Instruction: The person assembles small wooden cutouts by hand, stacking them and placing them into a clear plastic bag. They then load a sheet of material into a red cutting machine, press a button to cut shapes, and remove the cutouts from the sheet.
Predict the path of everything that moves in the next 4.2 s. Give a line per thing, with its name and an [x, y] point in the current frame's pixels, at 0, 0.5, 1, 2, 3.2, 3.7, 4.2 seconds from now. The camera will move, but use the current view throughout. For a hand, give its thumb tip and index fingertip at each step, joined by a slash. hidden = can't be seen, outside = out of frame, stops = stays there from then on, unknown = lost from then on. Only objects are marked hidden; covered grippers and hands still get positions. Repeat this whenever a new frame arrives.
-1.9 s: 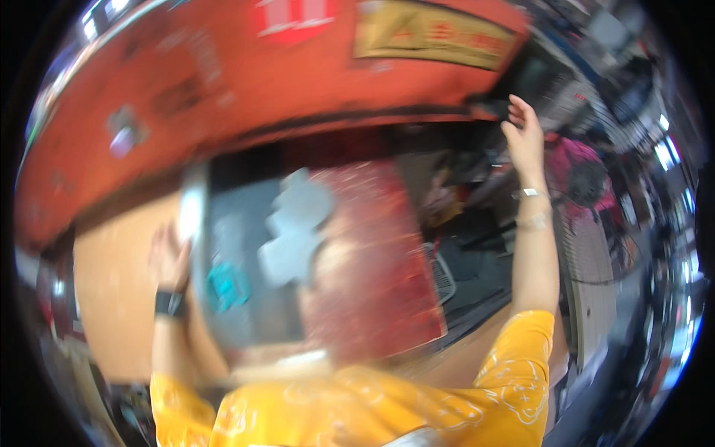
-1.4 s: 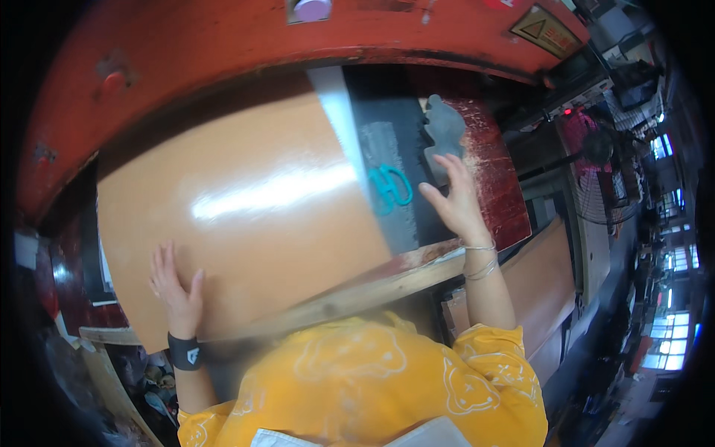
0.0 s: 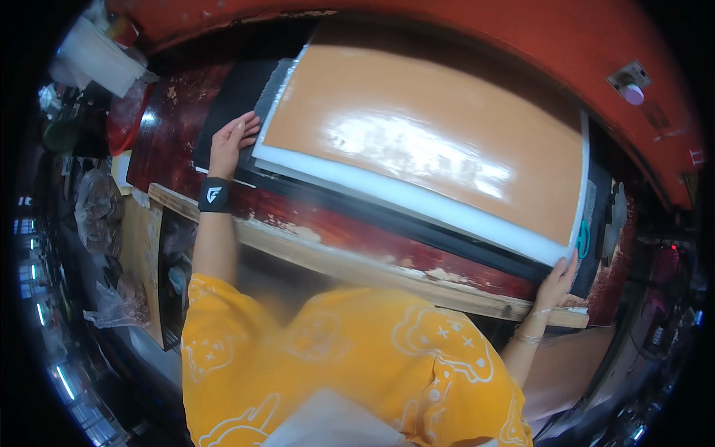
glossy tan sheet: [430, 129] [433, 131] [433, 131] [433, 131] [430, 144] [418, 150] [413, 139]
white cutting board: [413, 201] [423, 201] [423, 201] [423, 201] [419, 226] [397, 228] [405, 214]
black mat: [391, 221] [391, 221] [394, 226] [402, 220] [388, 253] [384, 257] [379, 239]
left hand: [242, 120]/[252, 113] [226, 129]/[221, 121] [210, 115]/[200, 124] [198, 111]/[190, 114] [178, 120]/[169, 125] [180, 139]/[178, 142] [193, 138]/[190, 140]
right hand: [564, 259]/[576, 248] [578, 271]/[584, 268] [582, 260]/[583, 276] [570, 256]/[577, 256] [595, 256]/[599, 264] [598, 248]/[604, 255] [603, 244]/[610, 250]

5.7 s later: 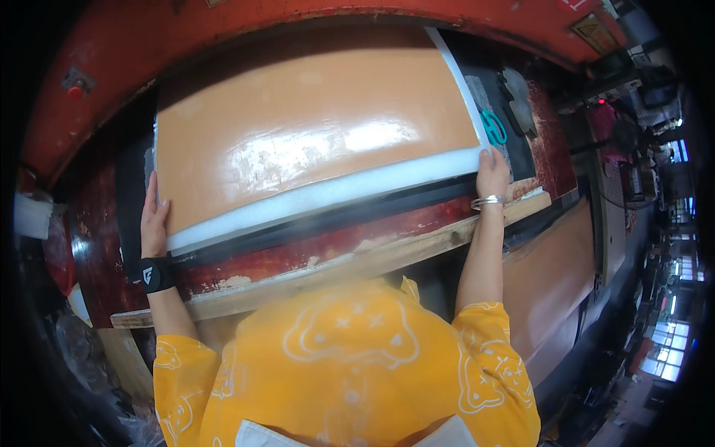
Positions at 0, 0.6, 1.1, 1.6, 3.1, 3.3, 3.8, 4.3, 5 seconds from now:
glossy tan sheet: [313, 123] [316, 127] [326, 118] [305, 123] stops
white cutting board: [330, 193] [343, 196] [286, 210] stops
grey metal cutting die: [518, 101] [518, 101] [513, 93] [490, 92] [201, 141] [206, 179] stops
dark red sliding table with wooden rail: [341, 246] [341, 246] [341, 246] [341, 246] [341, 246] [341, 246] [315, 223] [299, 217] [287, 272]
left hand: [167, 198]/[157, 172] [164, 206]/[160, 176] [176, 220]/[166, 201] [193, 207]/[178, 186] [192, 240]/[182, 229] [198, 263]/[188, 256] [235, 281]/[231, 279] [240, 271]/[232, 279] [259, 306]/[252, 310]
right hand: [484, 149]/[489, 146] [473, 156]/[474, 129] [501, 117]/[521, 97] [509, 125]/[503, 99] [187, 209]/[180, 169] [236, 136]/[243, 97] [534, 24]/[559, 41] [318, 274]/[309, 259] [231, 273]/[219, 218]

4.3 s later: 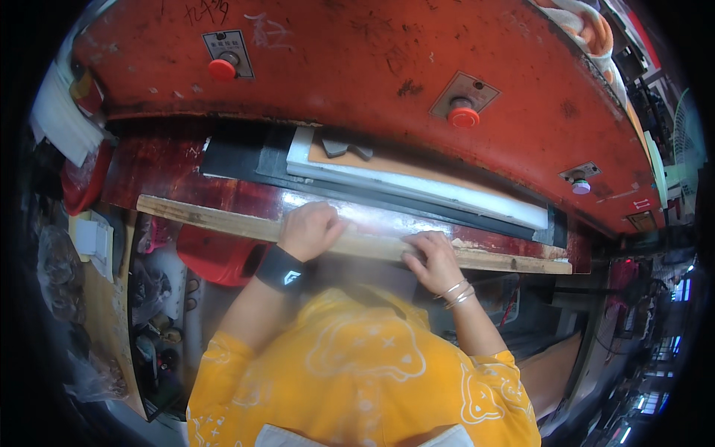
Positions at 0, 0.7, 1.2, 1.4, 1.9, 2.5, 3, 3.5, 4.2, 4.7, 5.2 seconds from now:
glossy tan sheet: [425, 170] [425, 170] [425, 170] [427, 220] [443, 196] stops
grey metal cutting die: [346, 148] [346, 148] [364, 190] [404, 203] [425, 211] [410, 193] [397, 166] [397, 166] [397, 166] [378, 193] [443, 199]
dark red sliding table with wooden rail: [363, 223] [354, 256] [332, 315] [332, 315] [332, 315] [332, 315] [381, 238] [398, 211] [372, 252] [358, 320] [358, 320]
left hand: [344, 222]/[329, 226] [341, 262]/[326, 265] [317, 274]/[309, 235] [314, 275]/[308, 245] [316, 275]/[313, 236] [338, 250]/[342, 211] [373, 263]/[377, 250] [379, 222]/[375, 223] [370, 270]/[368, 266] [347, 249]/[325, 196] [370, 273]/[371, 232]
right hand: [410, 256]/[409, 239] [362, 210]/[383, 161] [341, 257]/[365, 193] [414, 255]/[411, 194] [407, 262]/[426, 207] [384, 244]/[398, 204] [599, 156]/[615, 171] [429, 247]/[429, 227] [410, 212]/[424, 172] [345, 254]/[366, 213] [420, 262]/[437, 219]

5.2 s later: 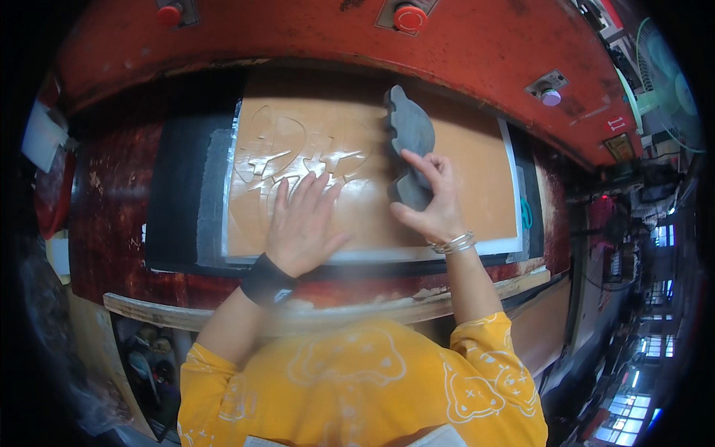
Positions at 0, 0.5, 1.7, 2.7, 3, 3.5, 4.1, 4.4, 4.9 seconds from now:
grey metal cutting die: [410, 149] [401, 146] hidden [433, 152] [459, 165] [482, 159] [488, 145] stops
dark red sliding table with wooden rail: [341, 292] [341, 292] [400, 157] [418, 278] [418, 278] [418, 278] [418, 278] [397, 264] [397, 197]
left hand: [344, 234]/[338, 185] [338, 213]/[332, 168] [387, 180]/[382, 182] [422, 255]/[391, 184] [401, 263]/[392, 201] [383, 252]/[378, 194] [388, 270]/[394, 229] [397, 311]/[404, 295] [384, 229]/[374, 229]
right hand: [397, 207]/[406, 156] [384, 202]/[390, 161] [430, 203]/[431, 184] [391, 218]/[408, 173] [434, 212]/[441, 170] [452, 204]/[460, 168] [484, 170]/[505, 143] [559, 95]/[585, 102] [560, 95]/[587, 98]

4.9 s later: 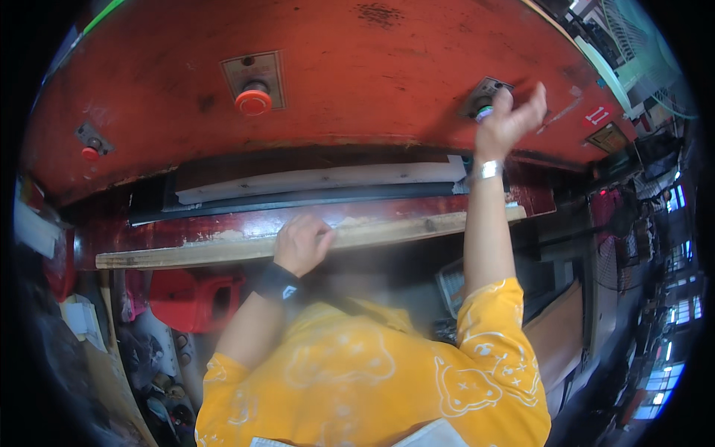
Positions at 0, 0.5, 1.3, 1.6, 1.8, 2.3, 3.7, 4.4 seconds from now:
grey metal cutting die: [361, 193] [361, 193] [361, 193] [359, 214] [376, 230] [423, 224] hidden [506, 236]
dark red sliding table with wooden rail: [324, 218] [329, 209] [312, 261] [335, 342] [335, 342] [335, 342] [358, 333] [358, 340]
left hand: [331, 234]/[324, 233] [326, 226]/[320, 227] [330, 273]/[323, 272] [360, 267]/[330, 217] [379, 292]/[352, 236] [363, 298]/[360, 255] [344, 342]/[340, 340] [343, 344]/[339, 343]
right hand: [501, 95]/[540, 92] [387, 221]/[386, 203] [373, 232]/[379, 210] [352, 256]/[365, 216] [380, 277]/[395, 237] [417, 268]/[426, 243] [394, 335]/[398, 318] [394, 343]/[399, 324]

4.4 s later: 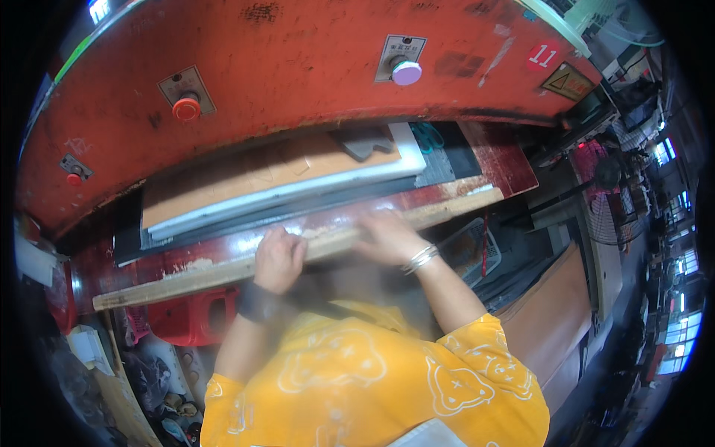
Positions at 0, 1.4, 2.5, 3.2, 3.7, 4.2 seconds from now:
glossy tan sheet: [263, 173] [312, 151] [337, 129] [337, 129] [312, 137] [297, 139]
dark red sliding table with wooden rail: [313, 227] [362, 207] stops
tan cutout piece: hidden [385, 145] [353, 86] [290, 31] hidden hidden
tan cutout piece: hidden [343, 137] [343, 137] [343, 137] [339, 151] [295, 92]
left hand: [302, 243]/[298, 245] [332, 214]/[335, 191] [333, 87]/[347, 84] [291, 40]/[302, 35] [341, 203]/[356, 169] [270, 75]/[288, 74]
right hand: [357, 239]/[360, 220] [417, 201]/[400, 200] [366, 103]/[384, 98] [413, 147]/[417, 142] [365, 192]/[348, 187] [355, 212]/[352, 224]

